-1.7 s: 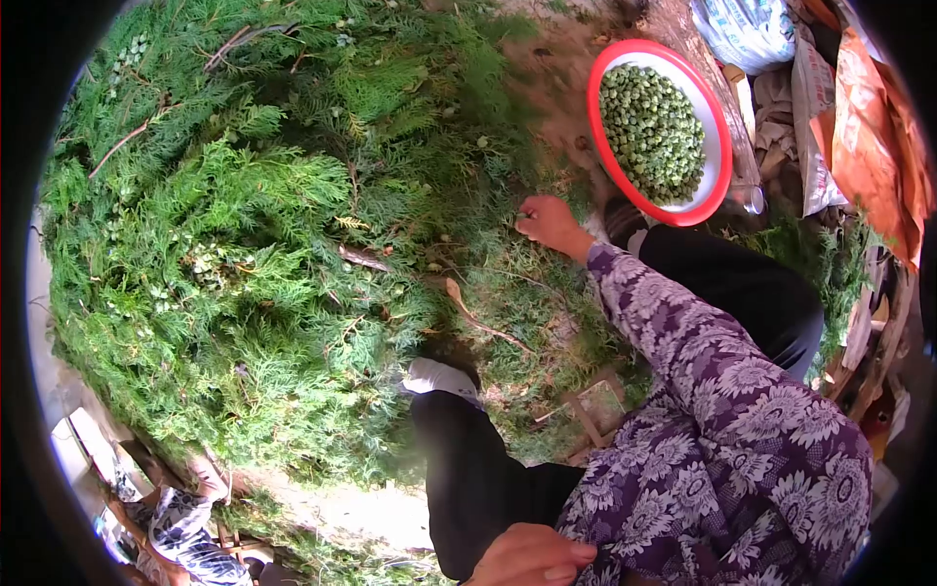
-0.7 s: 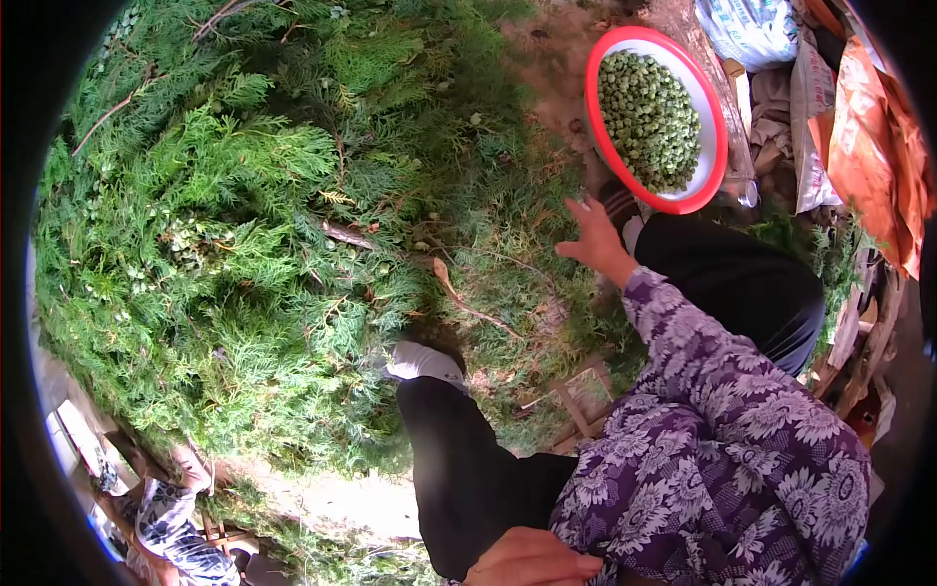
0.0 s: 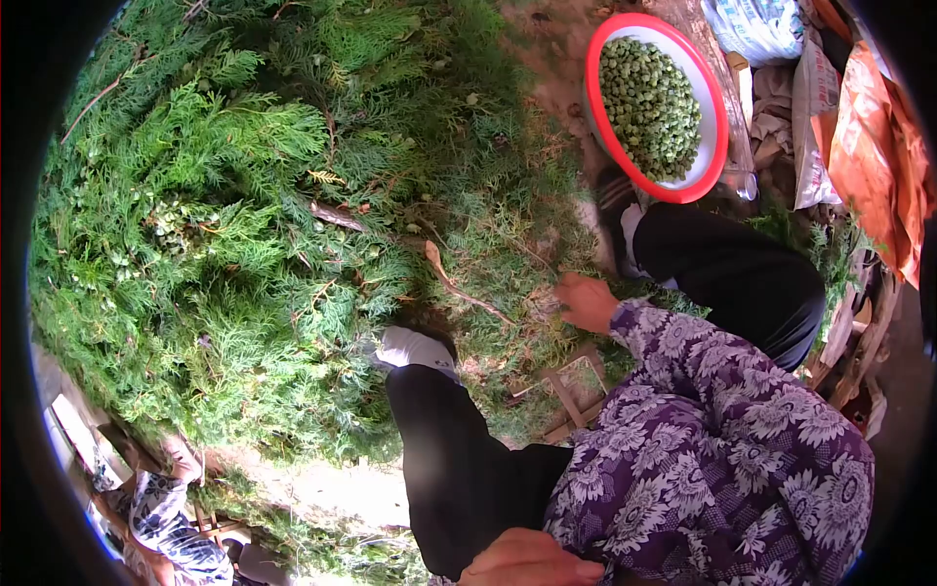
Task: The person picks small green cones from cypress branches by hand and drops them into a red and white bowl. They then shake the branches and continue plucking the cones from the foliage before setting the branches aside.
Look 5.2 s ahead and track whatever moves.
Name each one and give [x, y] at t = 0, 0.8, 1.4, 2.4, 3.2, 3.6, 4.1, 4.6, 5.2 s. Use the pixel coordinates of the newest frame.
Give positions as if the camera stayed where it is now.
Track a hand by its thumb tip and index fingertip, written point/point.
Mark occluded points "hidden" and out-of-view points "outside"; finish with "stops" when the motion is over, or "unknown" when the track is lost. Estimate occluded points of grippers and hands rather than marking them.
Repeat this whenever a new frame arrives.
left hand: outside outside/[569, 585] outside/[576, 580] outside outside outside/[537, 578] outside/[532, 577] outside/[522, 584] outside/[521, 584]
right hand: [571, 318]/[558, 296] [586, 314]/[579, 296] [607, 324]/[601, 318] [562, 309]/[565, 307] [588, 322]/[588, 313] [586, 318]/[591, 311] [518, 303]/[512, 302] [528, 310]/[520, 301] [513, 296]/[513, 296]

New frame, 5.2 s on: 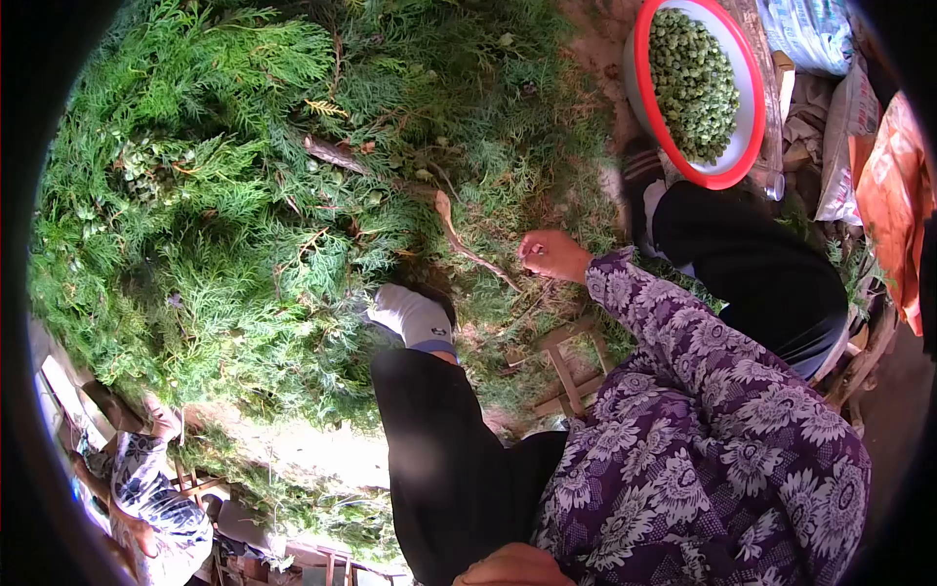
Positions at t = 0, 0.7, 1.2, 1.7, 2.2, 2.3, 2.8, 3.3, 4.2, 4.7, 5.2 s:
curved brown cypress branch: [463, 251] [472, 250] [466, 251] [466, 251] [466, 251] [466, 251] [466, 251] [466, 251] [466, 251] [470, 252] [518, 301]
handful of small green cones: hidden hidden hidden hidden [525, 275] [531, 275] [586, 246] [578, 243] [558, 258] [546, 268] hidden
left hand: outside outside outside outside outside outside outside outside outside outside [701, 498]/[696, 469]
right hand: [524, 261]/[524, 262] [540, 289]/[542, 287] [560, 236]/[561, 227] [529, 269]/[522, 259] [524, 283]/[523, 279] [529, 288]/[530, 284] [572, 253]/[576, 251] [571, 249]/[578, 236] [528, 280]/[532, 273] [541, 278]/[541, 269] [708, 352]/[693, 333]

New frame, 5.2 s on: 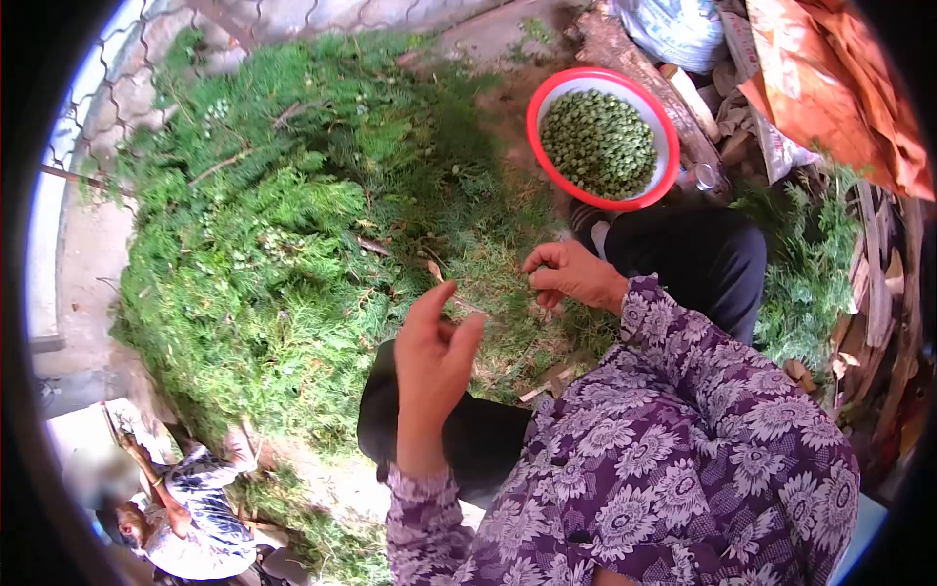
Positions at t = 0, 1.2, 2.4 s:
small green cypress sprig: hidden [304, 331] [288, 353]
left hand: [460, 315]/[445, 291] [266, 283]/[283, 272] [245, 317]/[267, 298]
right hand: [532, 280]/[527, 276] [490, 291]/[492, 289] [471, 319]/[469, 322]

